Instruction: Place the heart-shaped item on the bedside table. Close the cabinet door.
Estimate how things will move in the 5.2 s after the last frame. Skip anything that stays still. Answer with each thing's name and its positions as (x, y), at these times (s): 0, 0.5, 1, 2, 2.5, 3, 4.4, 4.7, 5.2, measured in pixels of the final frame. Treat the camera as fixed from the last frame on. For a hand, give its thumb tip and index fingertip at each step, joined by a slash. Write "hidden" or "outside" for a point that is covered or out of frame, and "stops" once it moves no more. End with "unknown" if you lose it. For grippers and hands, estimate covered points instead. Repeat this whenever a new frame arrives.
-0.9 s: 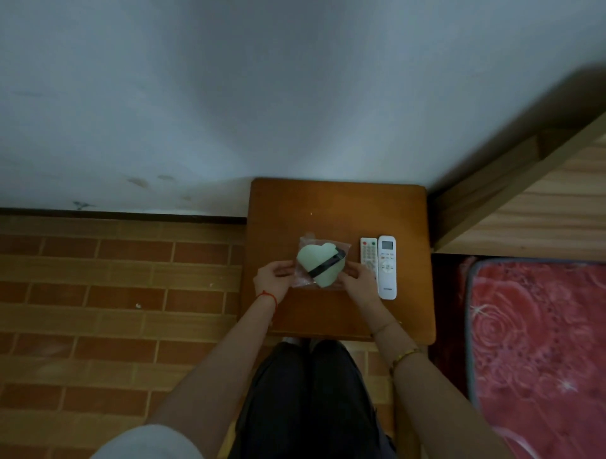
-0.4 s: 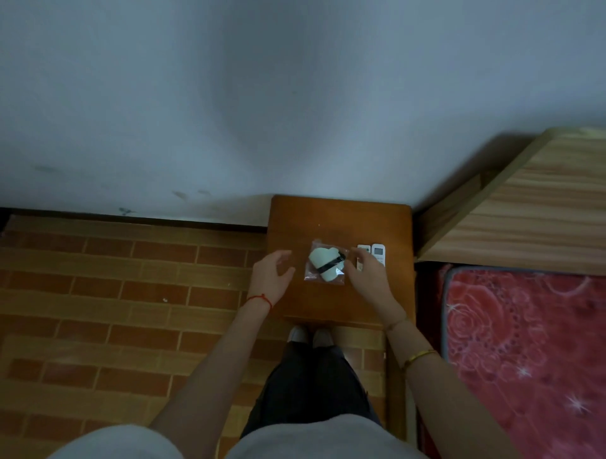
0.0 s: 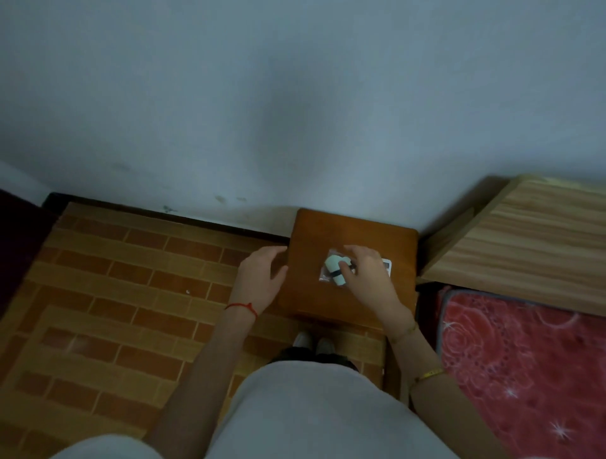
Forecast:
left hand: (286, 265)/(285, 245) (203, 294)/(195, 269) (39, 427)/(19, 405) outside outside outside unknown
right hand: (341, 261)/(345, 245) (277, 269)/(278, 247) (117, 338)/(120, 317) outside outside outside unknown

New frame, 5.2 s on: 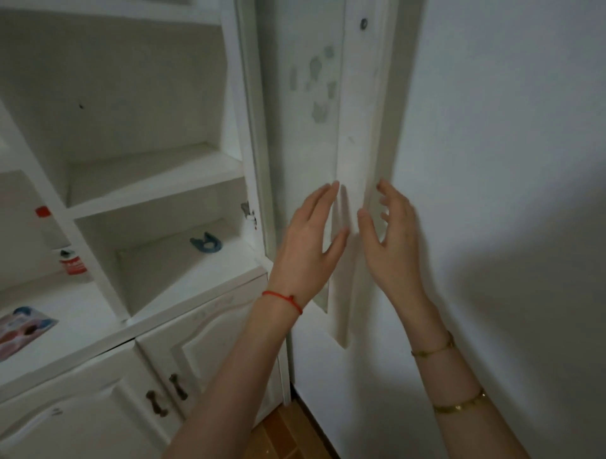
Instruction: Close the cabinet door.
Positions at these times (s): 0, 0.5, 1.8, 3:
white cabinet door with glass panel: (320, 133) (316, 116) (113, 91) (103, 97)
left hand: (344, 228)/(333, 185) (351, 241)/(334, 189) (81, 240)/(42, 200) (56, 228)/(27, 194)
right hand: (365, 210)/(382, 182) (359, 214)/(355, 189) (71, 233)/(69, 188) (55, 219)/(67, 174)

